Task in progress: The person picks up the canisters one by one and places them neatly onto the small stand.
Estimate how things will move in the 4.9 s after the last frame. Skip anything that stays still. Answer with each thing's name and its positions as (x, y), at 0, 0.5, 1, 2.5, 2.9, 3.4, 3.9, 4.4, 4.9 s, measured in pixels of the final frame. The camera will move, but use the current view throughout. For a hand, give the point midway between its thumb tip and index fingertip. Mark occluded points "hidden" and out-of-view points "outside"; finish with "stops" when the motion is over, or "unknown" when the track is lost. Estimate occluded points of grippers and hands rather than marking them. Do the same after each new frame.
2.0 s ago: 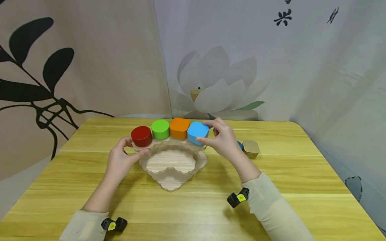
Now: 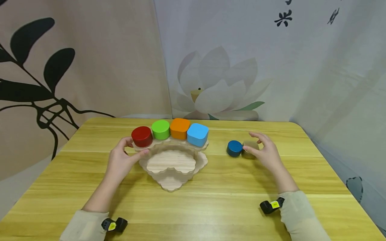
gold square canister: (250, 147) (250, 147) (251, 149) (253, 142) (252, 138) (244, 138) (226, 142) (198, 151) (174, 157)
right hand: (242, 140) (247, 143) (248, 146) (250, 139) (249, 136) (242, 137) (223, 142) (194, 150) (171, 158)

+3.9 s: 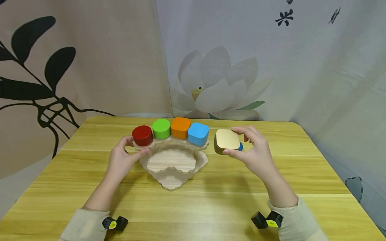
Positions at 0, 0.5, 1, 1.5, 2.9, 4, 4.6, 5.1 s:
gold square canister: (227, 141) (198, 150) (175, 157) (163, 160) (159, 159) stops
right hand: (224, 141) (195, 149) (171, 157) (160, 159) (156, 157) (197, 159) (226, 148) (234, 143)

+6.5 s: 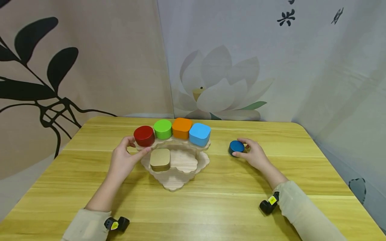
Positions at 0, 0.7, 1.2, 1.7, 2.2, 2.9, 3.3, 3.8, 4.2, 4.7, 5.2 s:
dark blue round canister: (236, 149) (237, 146) (235, 146) (233, 145) (228, 146) (200, 152) (191, 156) (188, 159) stops
right hand: (232, 146) (232, 144) (230, 144) (228, 143) (222, 144) (194, 151) (185, 155) (181, 157) stops

